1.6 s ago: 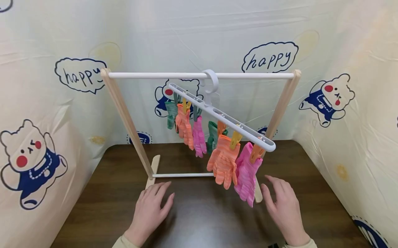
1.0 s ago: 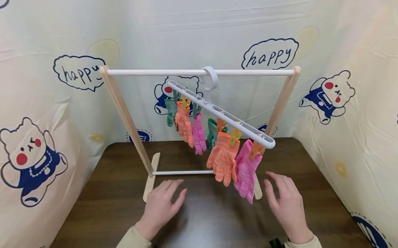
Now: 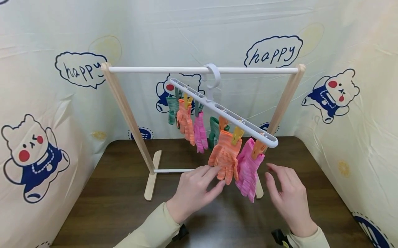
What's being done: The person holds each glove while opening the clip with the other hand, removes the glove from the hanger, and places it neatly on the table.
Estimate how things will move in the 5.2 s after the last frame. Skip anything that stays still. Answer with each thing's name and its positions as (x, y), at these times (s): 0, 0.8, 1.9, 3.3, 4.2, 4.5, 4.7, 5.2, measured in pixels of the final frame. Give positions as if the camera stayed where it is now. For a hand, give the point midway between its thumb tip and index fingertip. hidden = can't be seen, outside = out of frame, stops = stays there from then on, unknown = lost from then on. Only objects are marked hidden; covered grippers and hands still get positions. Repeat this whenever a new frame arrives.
pink glove: (248, 169) (248, 169) (249, 168) (251, 179) (253, 183) (253, 184) (252, 184) (250, 180)
left hand: (218, 176) (238, 166) (238, 158) (240, 158) (241, 161) (240, 162) (239, 162) (237, 168)
right hand: (261, 171) (262, 164) (260, 155) (253, 151) stops

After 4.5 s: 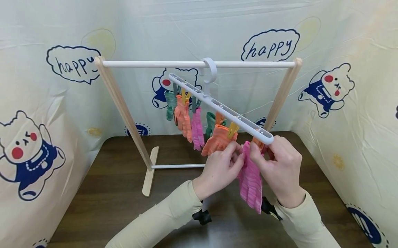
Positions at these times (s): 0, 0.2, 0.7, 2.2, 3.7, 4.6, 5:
pink glove: (250, 178) (249, 178) (247, 174) (231, 190) (197, 180) (166, 172) (159, 172)
left hand: (237, 156) (236, 157) (234, 162) (217, 181) (185, 169) (155, 164) (147, 164)
right hand: (251, 145) (250, 142) (250, 143) (257, 154) (260, 163) (256, 163) (254, 164)

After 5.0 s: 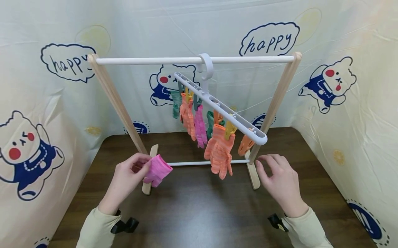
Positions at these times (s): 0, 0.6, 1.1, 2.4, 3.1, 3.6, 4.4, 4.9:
pink glove: (157, 171) (142, 166) (123, 167) (115, 175) (104, 180) stops
left hand: (145, 162) (126, 159) (107, 160) (103, 169) (116, 175) (111, 175) (116, 182) (117, 176)

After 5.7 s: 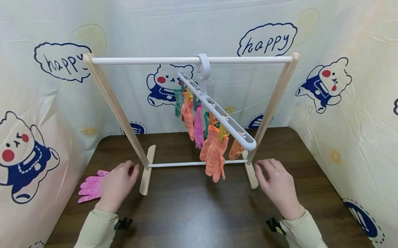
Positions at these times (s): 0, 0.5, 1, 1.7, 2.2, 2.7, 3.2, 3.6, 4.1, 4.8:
left hand: (130, 169) (137, 163) (146, 160) (155, 156) (166, 153) (177, 149) (189, 143) (195, 141) (200, 139) (204, 139)
right hand: (251, 167) (250, 164) (247, 161) (243, 155) (240, 151) (236, 146) (232, 145) (228, 145) (224, 141) (217, 134)

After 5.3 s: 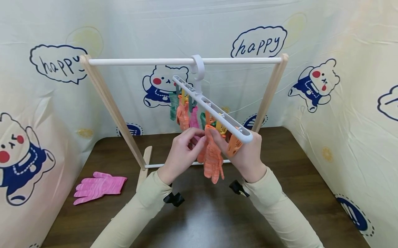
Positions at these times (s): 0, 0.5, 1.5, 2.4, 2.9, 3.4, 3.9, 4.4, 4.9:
orange glove: (212, 155) (213, 154) (212, 154) (211, 154) (208, 153) (205, 155) (201, 154) (195, 155) (191, 155)
yellow clip: (221, 129) (221, 129) (222, 130) (222, 131) (222, 131) (223, 129) (222, 130) (224, 126) (232, 125)
left hand: (200, 137) (201, 138) (200, 137) (198, 139) (196, 140) (193, 142) (187, 142) (181, 142) (177, 143)
right hand: (212, 131) (211, 132) (212, 129) (210, 128) (208, 128) (211, 127) (212, 126) (214, 131) (221, 143)

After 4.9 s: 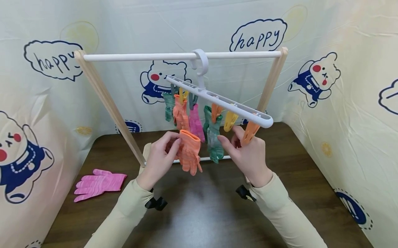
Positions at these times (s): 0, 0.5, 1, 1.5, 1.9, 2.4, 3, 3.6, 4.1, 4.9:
orange glove: (190, 152) (184, 152) (175, 154) (169, 154) (167, 155) (169, 160) (171, 168) (177, 175) (179, 177) (179, 178)
left hand: (176, 140) (170, 140) (162, 142) (156, 143) (155, 145) (157, 152) (163, 159) (172, 165) (177, 167) (178, 169)
right hand: (220, 139) (222, 140) (228, 144) (232, 146) (233, 148) (234, 150) stops

